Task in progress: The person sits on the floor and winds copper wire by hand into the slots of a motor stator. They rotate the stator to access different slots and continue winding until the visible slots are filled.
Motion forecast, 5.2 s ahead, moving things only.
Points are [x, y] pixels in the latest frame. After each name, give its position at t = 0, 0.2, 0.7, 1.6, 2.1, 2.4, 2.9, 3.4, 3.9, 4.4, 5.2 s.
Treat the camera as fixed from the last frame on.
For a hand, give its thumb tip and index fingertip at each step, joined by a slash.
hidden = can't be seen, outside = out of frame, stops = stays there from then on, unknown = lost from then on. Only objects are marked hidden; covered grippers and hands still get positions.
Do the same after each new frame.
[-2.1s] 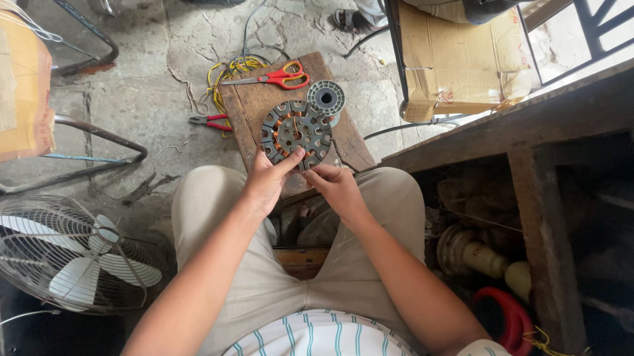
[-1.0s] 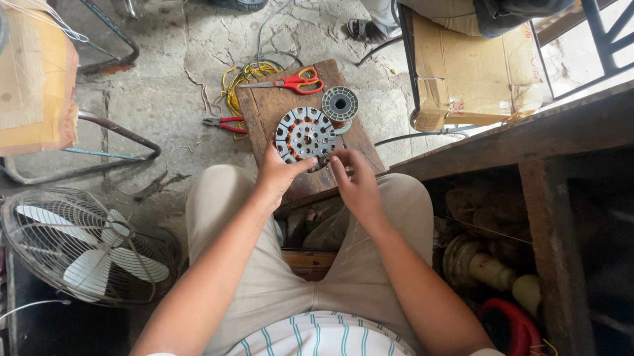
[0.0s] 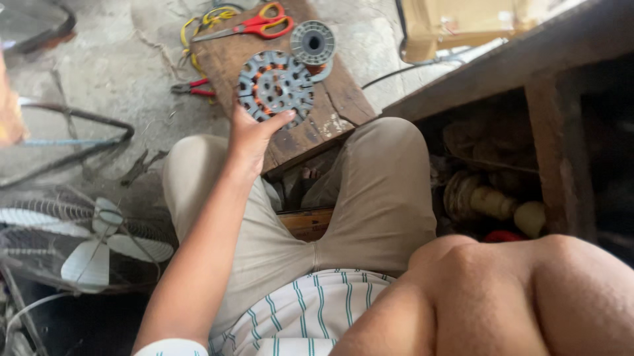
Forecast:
round motor stator with copper windings: [275, 89] [269, 95] [268, 91] [262, 87] [280, 91] [286, 89] [272, 86] [282, 89] [276, 90] [241, 100] [259, 114]
thin copper wire strand: hidden hidden hidden [298, 119] [292, 123] [289, 126] [284, 130] hidden hidden hidden hidden
left hand: [292, 116]/[262, 78] [287, 120]/[264, 86] [286, 118]/[261, 83] [279, 108]/[256, 80] [289, 112]/[285, 97] [284, 108]/[274, 88] [279, 101]/[254, 74] [288, 110]/[258, 74] [287, 116]/[258, 81] [258, 128]/[228, 85] [270, 139]/[249, 98]
right hand: [400, 339]/[346, 325] [353, 322]/[301, 312] [300, 113]/[299, 101] [298, 125]/[302, 124] [299, 124]/[297, 128] [299, 127]/[297, 132] [290, 135]/[285, 135] [302, 117]/[295, 122] [304, 112]/[302, 110] [293, 157]/[302, 154] [344, 125]/[349, 123]

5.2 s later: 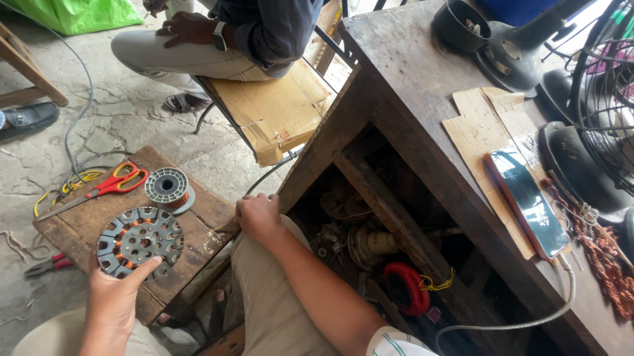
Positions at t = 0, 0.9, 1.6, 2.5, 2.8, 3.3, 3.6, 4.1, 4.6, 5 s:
round motor stator with copper windings: [141, 243] [146, 236] [122, 230] [130, 223] [140, 223] [142, 220] [135, 218] stops
left hand: [158, 261]/[128, 231] [163, 252]/[132, 223] [138, 246]/[114, 228] [143, 238]/[127, 222] [148, 236]/[141, 223] [140, 232]/[146, 221] [136, 230]/[138, 220] [143, 233]/[134, 218] [154, 237]/[142, 220] [150, 238]/[134, 221]
right hand: [238, 220]/[241, 217] [249, 185]/[252, 187] [227, 208]/[230, 198] [166, 251]/[168, 244] [172, 243]/[176, 249] [161, 255]/[159, 254] [165, 256]/[161, 250] [165, 250]/[161, 252] [173, 231]/[165, 232] [169, 234]/[162, 234]

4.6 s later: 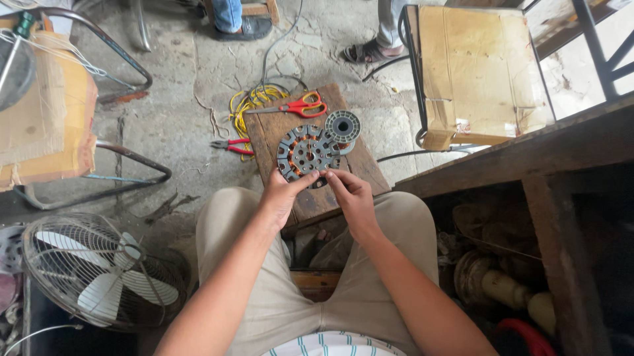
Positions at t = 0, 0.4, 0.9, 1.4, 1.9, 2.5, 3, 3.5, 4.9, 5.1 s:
thin copper wire strand: hidden hidden hidden hidden [328, 177] [320, 183] [312, 188] hidden [326, 177] [329, 177]
left hand: [316, 174]/[310, 156] [313, 174]/[305, 153] [292, 166]/[300, 159] [312, 177]/[309, 160] [310, 171]/[303, 154] [314, 175]/[311, 162] [309, 170]/[306, 156] [318, 173]/[316, 161] [310, 169]/[304, 153] [310, 170]/[302, 153]
right hand: [330, 176]/[321, 174] [327, 178]/[320, 175] [333, 177]/[323, 180] [336, 175]/[331, 181] [328, 179]/[332, 188] [319, 190]/[318, 193] [318, 196]/[313, 189] [326, 189]/[321, 190] [329, 182]/[332, 180] [330, 182]/[336, 183]

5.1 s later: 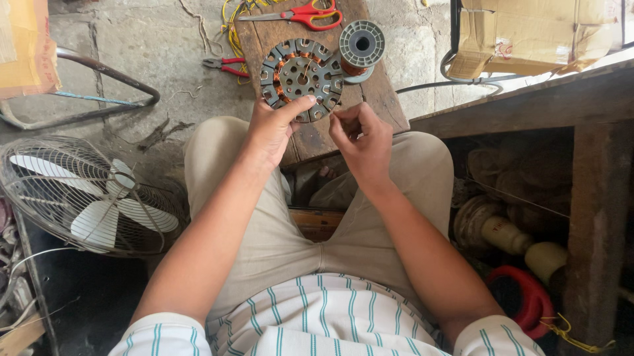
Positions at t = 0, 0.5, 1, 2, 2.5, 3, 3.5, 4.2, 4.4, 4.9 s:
round motor stator with copper windings: [301, 79] [304, 77] [324, 85] [314, 74] [318, 79] [299, 72] [300, 73] [301, 67] [304, 66] [310, 65]
thin copper wire strand: [332, 112] [330, 114] hidden hidden hidden [329, 106] [328, 109] [314, 113] [322, 108] [364, 101]
left hand: [309, 101]/[301, 80] [311, 100]/[303, 80] [323, 109]/[324, 97] [314, 106]/[312, 82] [316, 112]/[313, 84] [310, 99]/[303, 73] [307, 98]/[303, 79] [308, 90]/[302, 68] [307, 91]/[304, 71] [309, 93]/[309, 73]
right hand: [333, 117]/[340, 120] [332, 119]/[339, 122] [337, 124]/[335, 113] [333, 127]/[329, 126] [341, 108]/[334, 103] [332, 112]/[333, 108] [328, 117]/[334, 116] [316, 127]/[318, 112] [323, 123]/[327, 109] [386, 62]/[389, 58]

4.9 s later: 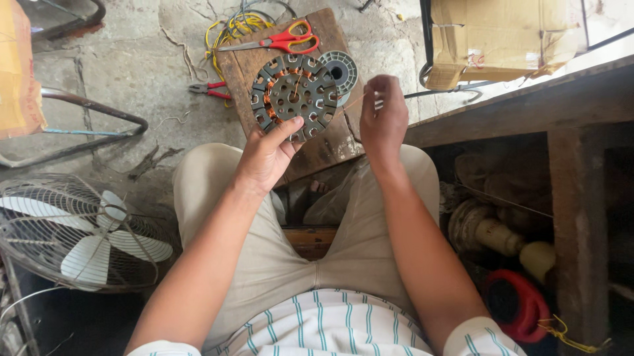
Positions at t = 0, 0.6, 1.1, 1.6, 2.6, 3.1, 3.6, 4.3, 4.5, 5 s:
round motor stator with copper windings: [294, 96] [264, 87] [222, 75] [215, 74] [26, 255] [47, 271] [64, 284] [90, 273] [115, 274] [185, 255]
grey spool of copper wire: [338, 75] [338, 75] [338, 75] [338, 75] [338, 75] [338, 75] [334, 120] [340, 87] stops
thin copper wire strand: [350, 125] [297, 132] [299, 109] [295, 148] [299, 158] [280, 176] [271, 170] [271, 193] [277, 159] [329, 145]
left hand: [296, 123]/[294, 103] [264, 117]/[264, 94] [226, 100]/[224, 83] [221, 98]/[218, 80] [48, 287]/[35, 257] outside [81, 311]/[60, 275] [103, 306]/[89, 271] [121, 304]/[114, 268] [186, 287]/[185, 240]
right hand: [368, 87]/[371, 83] [303, 137]/[304, 130] [338, 114]/[343, 115] [334, 163]/[335, 158] [344, 141]/[341, 135] [332, 159]/[322, 150] [325, 125]/[331, 81] [347, 124]/[347, 127] [341, 108]/[342, 106] [353, 133]/[348, 138]

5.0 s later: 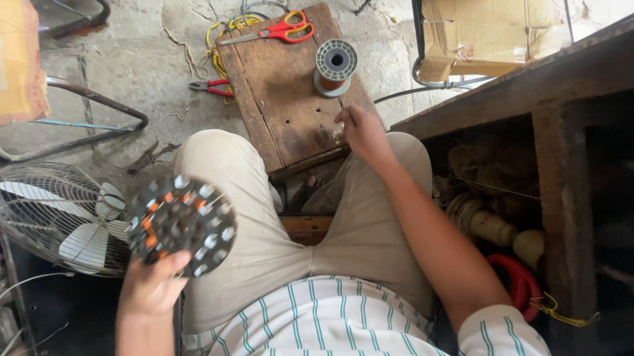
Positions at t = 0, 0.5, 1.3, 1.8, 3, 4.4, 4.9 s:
round motor stator with copper windings: [181, 225] [243, 187] [205, 216] [201, 220] [215, 203] stops
grey spool of copper wire: [335, 66] [335, 66] [335, 66] [335, 66] [316, 152] [292, 115] [306, 128]
left hand: [182, 257]/[181, 214] [238, 216]/[240, 186] [212, 238]/[178, 211] [202, 218]/[133, 195] [296, 183]/[292, 127] [279, 119]/[266, 91] [300, 153]/[281, 117]
right hand: [345, 116]/[340, 121] [351, 168]/[364, 156] [291, 209]/[281, 181] [361, 138]/[367, 122] [367, 112]/[358, 102] [386, 136]/[382, 105] [307, 160]/[341, 112]

